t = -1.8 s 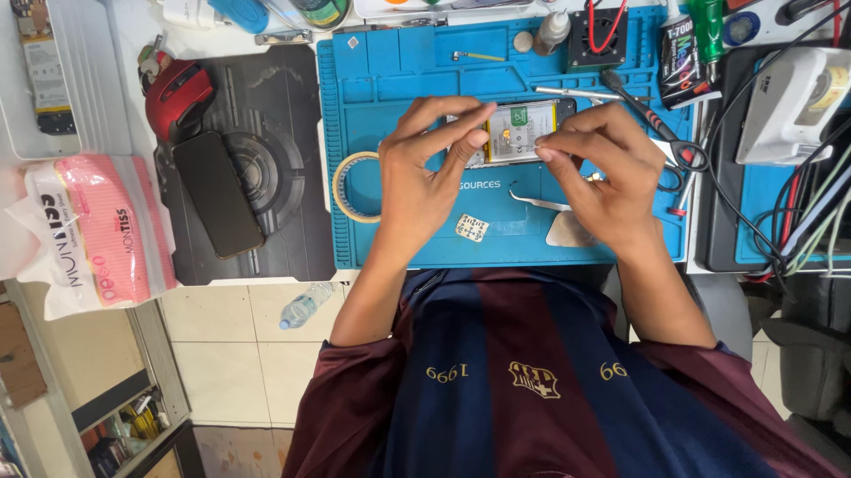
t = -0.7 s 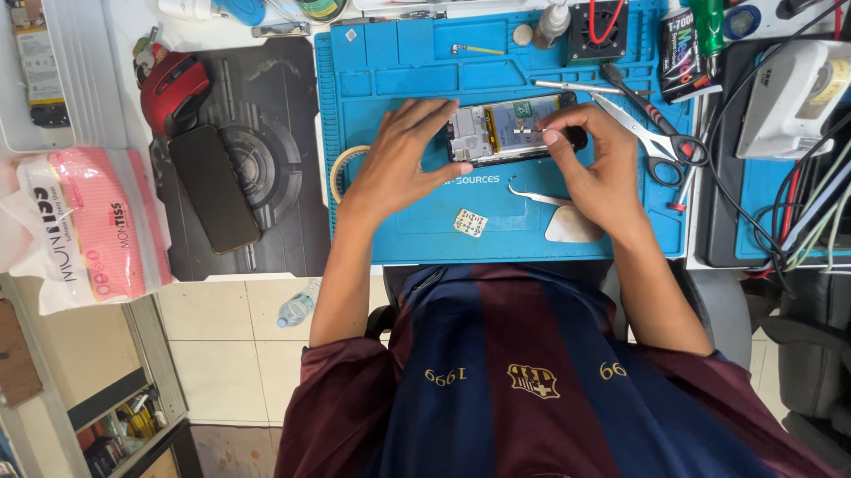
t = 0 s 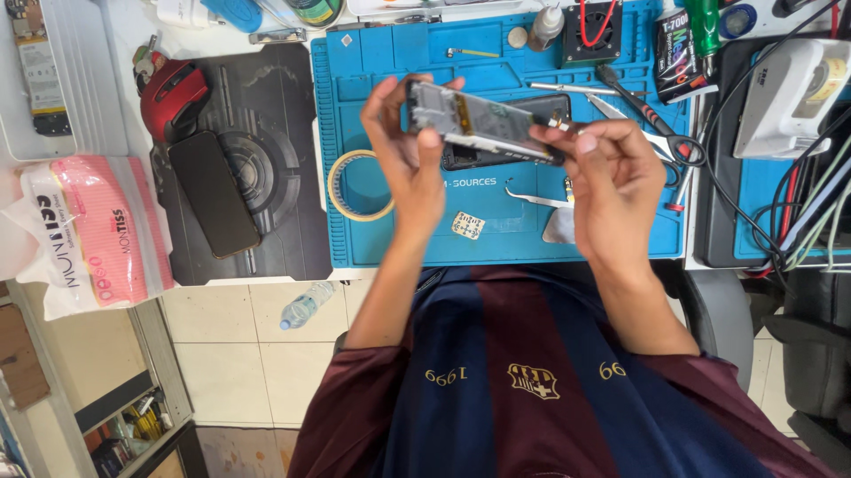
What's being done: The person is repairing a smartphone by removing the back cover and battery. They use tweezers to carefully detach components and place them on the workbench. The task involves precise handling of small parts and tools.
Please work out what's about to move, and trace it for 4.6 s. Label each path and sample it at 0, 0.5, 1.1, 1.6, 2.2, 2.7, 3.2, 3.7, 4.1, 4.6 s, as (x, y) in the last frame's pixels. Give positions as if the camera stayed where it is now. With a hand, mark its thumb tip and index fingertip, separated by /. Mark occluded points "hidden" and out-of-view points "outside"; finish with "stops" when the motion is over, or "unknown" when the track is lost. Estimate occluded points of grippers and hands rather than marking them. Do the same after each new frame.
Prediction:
phone frame with battery: (487, 122) (437, 162) (501, 163) (531, 172) (524, 182) (523, 182) (496, 172) (513, 169) stops
black and red cleaning brush: (644, 109) (644, 109) (644, 109) (640, 97) (593, 135) (589, 142) hidden hidden hidden (598, 110)
small flex cable: (558, 122) (602, 105) (584, 133) stops
left hand: (434, 131)/(394, 78) (355, 137)/(396, 96) (470, 104)/(497, 83) (524, 103)/(520, 55) (523, 103)/(549, 84) (526, 103)/(545, 84) (478, 98)/(505, 89) (504, 101)/(524, 83) (496, 96)/(520, 79) (502, 96)/(530, 65)
right hand: (583, 137)/(580, 135) (611, 119)/(617, 115) (668, 127)/(686, 103) (654, 111)/(662, 108) (621, 133)/(577, 115) (600, 153)/(565, 135) (726, 14)/(718, 14) outside outside (609, 122)/(593, 120)

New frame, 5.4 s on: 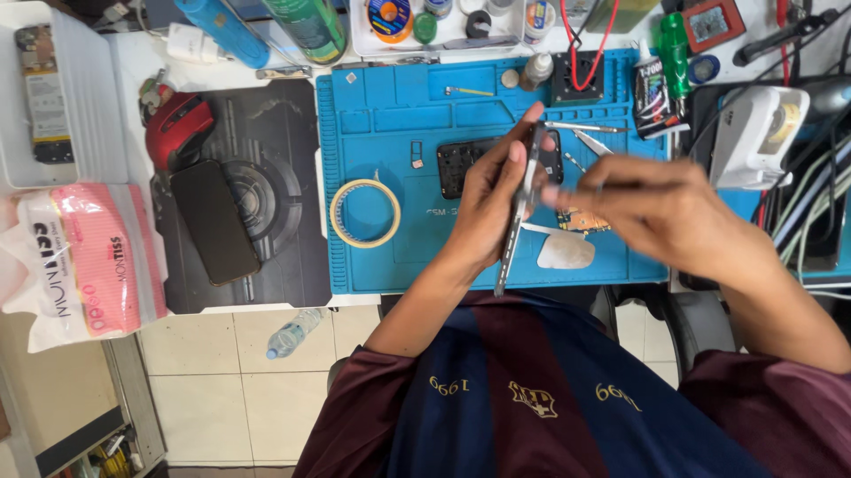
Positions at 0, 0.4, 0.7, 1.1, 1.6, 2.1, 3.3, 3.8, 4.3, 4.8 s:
phone frame with battery: (520, 207) (523, 212) (527, 213) (530, 215) (507, 196) (484, 202) (514, 197) (521, 207) (518, 202) (534, 207)
black and red cleaning brush: (605, 190) (612, 162) (631, 141) (636, 157) (685, 86) (660, 123) stops
small flex cable: (573, 162) (573, 162) (573, 162) (573, 162) (573, 162) (573, 162) (564, 190) (575, 195) (586, 200) (583, 213)
left hand: (519, 146)/(535, 106) (528, 156)/(537, 105) (535, 158)/(539, 106) (540, 160)/(540, 109) (514, 174)/(496, 108) (482, 159)/(492, 116) (485, 191)/(445, 143) (500, 217)/(454, 164) (488, 239)/(449, 180) (499, 253)/(470, 198)
right hand: (595, 208)/(555, 195) (600, 190)/(565, 178) (629, 168)/(601, 143) (610, 184)/(588, 168) (694, 90)/(692, 59) (619, 149)/(637, 128) (579, 191)/(588, 191) (544, 206)/(556, 199) (594, 192)/(611, 187) (602, 202)/(617, 214)

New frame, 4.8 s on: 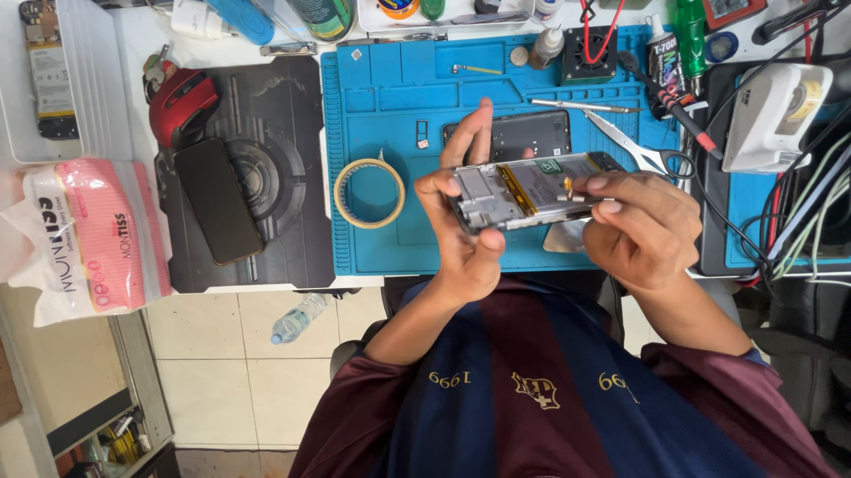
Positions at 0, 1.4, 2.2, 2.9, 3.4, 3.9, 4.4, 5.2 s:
phone frame with battery: (532, 190) (563, 200) (550, 174) (557, 179) (560, 180) (561, 175) (555, 173) (572, 191)
small flex cable: (582, 197) (567, 250) (537, 222) (550, 231) (550, 229) (555, 221) (549, 217) (559, 255)
left hand: (495, 236)/(466, 180) (523, 284)/(491, 207) (494, 231)/(483, 161) (547, 255)/(480, 168) (547, 242)/(480, 162) (556, 226)/(479, 153) (551, 229)/(478, 144) (569, 262)/(493, 196)
right hand: (603, 185)/(617, 197) (573, 247)/(587, 243) (542, 228)/(546, 218) (562, 233)/(561, 223) (564, 233)/(563, 225) (557, 224)/(573, 211) (564, 218)/(572, 204) (564, 251)/(580, 240)

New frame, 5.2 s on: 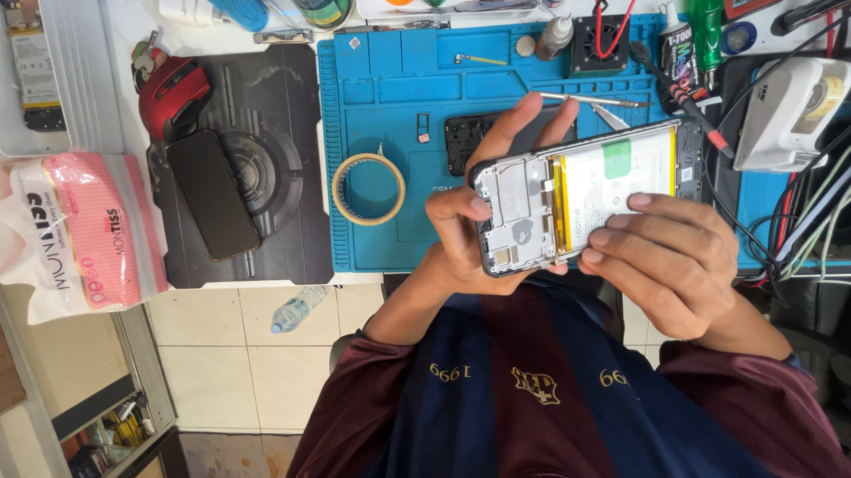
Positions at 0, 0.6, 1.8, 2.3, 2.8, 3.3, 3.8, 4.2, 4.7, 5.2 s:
phone frame with battery: (582, 195) (583, 196) (587, 206) (592, 201) (604, 174) (598, 179) (596, 180) (596, 174) (592, 178) (586, 171)
small flex cable: (566, 259) (564, 259) (548, 269) (553, 265) (531, 217) (517, 197) hidden hidden hidden hidden
left hand: (577, 268)/(500, 200) (572, 272)/(498, 198) (579, 272)/(506, 218) (584, 265)/(509, 218) (555, 232)/(497, 152) (517, 209)/(489, 147) (515, 200)/(497, 162) (512, 201)/(503, 156) (512, 198)/(500, 163) (510, 184)/(506, 176)
right hand: (571, 255)/(588, 246) (575, 258)/(582, 253) (545, 296)/(554, 265) (548, 321)/(567, 261) (654, 184)/(703, 119) (636, 226)/(714, 205) (631, 223)/(708, 209) (627, 218)/(704, 201) (626, 226)/(706, 206) (617, 220)/(690, 206)

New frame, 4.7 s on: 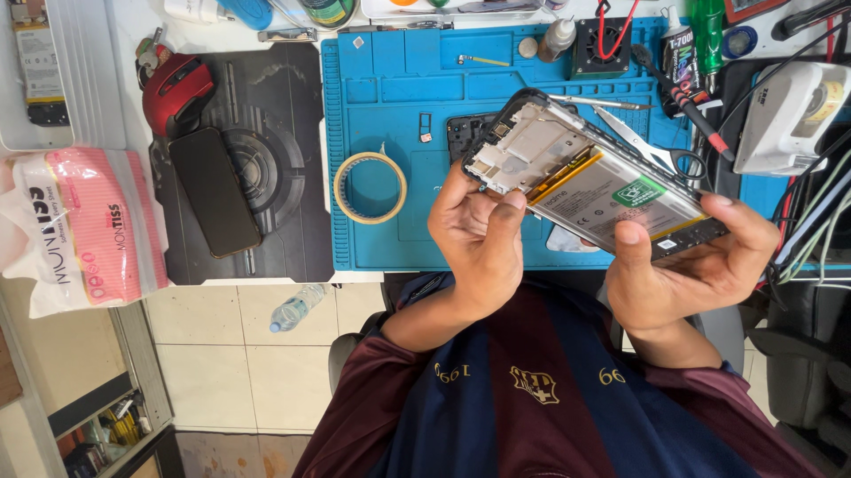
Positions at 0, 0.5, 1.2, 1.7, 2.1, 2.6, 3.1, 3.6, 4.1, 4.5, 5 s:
phone frame with battery: (596, 178) (589, 172) (599, 176) (593, 180) (585, 163) (474, 103) (517, 146) (515, 152) (529, 147) (536, 148) (560, 158)
small flex cable: hidden hidden hidden hidden hidden (483, 216) (569, 231) (569, 239) (576, 220) (564, 217) (538, 211)
left hand: (516, 197)/(504, 162) (514, 183)/(510, 176) (561, 184)/(557, 129) (558, 192)/(555, 128) (547, 166)/(546, 118) (421, 121)/(358, 69) (464, 165)/(423, 99) (482, 204)/(422, 164) (500, 199)/(447, 155) (506, 198)/(453, 152) (498, 209)/(464, 157)
right hand: (628, 226)/(708, 207) (620, 220)/(692, 207) (564, 175)/(630, 79) (561, 180)/(629, 81) (558, 160)/(632, 72) (490, 241)/(500, 222) (577, 254)/(589, 244) (576, 250)/(588, 241) (580, 231)/(597, 212) (579, 217)/(566, 198) (564, 226)/(548, 217)

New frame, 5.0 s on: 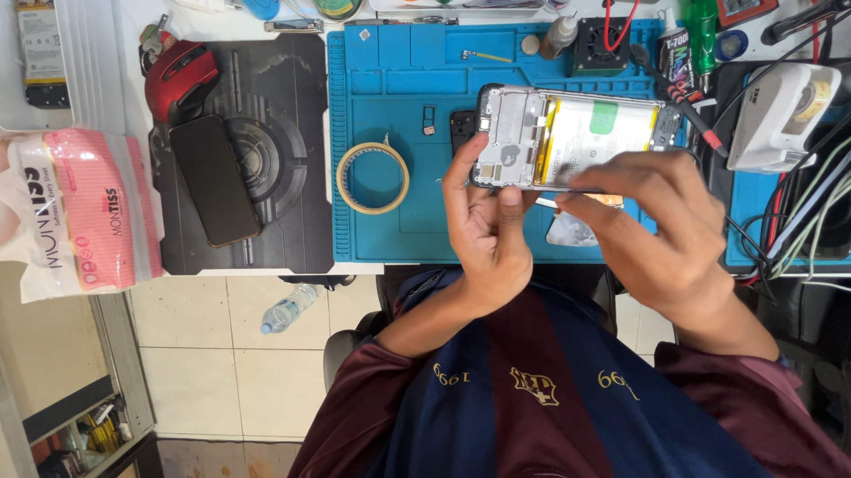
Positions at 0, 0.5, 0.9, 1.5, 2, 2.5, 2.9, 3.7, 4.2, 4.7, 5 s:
phone frame with battery: (576, 141) (592, 152) (594, 151) (599, 159) (601, 165) (605, 173) (593, 160) (561, 153) (566, 160) (576, 173) (581, 170)
small flex cable: (556, 190) (554, 202) (554, 200) (552, 208) (550, 209) hidden hidden hidden hidden hidden hidden
left hand: (513, 192)/(480, 140) (547, 221)/(494, 151) (547, 212)/(499, 156) (550, 220)/(505, 155) (547, 224)/(511, 161) (546, 231)/(519, 174) (539, 215)/(507, 162) (521, 216)/(483, 178) (518, 219)/(477, 174) (524, 230)/(491, 182) (531, 222)/(503, 164)
right hand: (580, 205)/(567, 193) (567, 203)/(606, 171) (562, 206)/(603, 170) (572, 222)/(570, 206) (584, 226)/(555, 201) (575, 230)/(563, 214) (555, 211)/(548, 196) (542, 235)/(528, 201) (539, 237)/(547, 207) (542, 247)/(538, 214) (555, 247)/(565, 208)

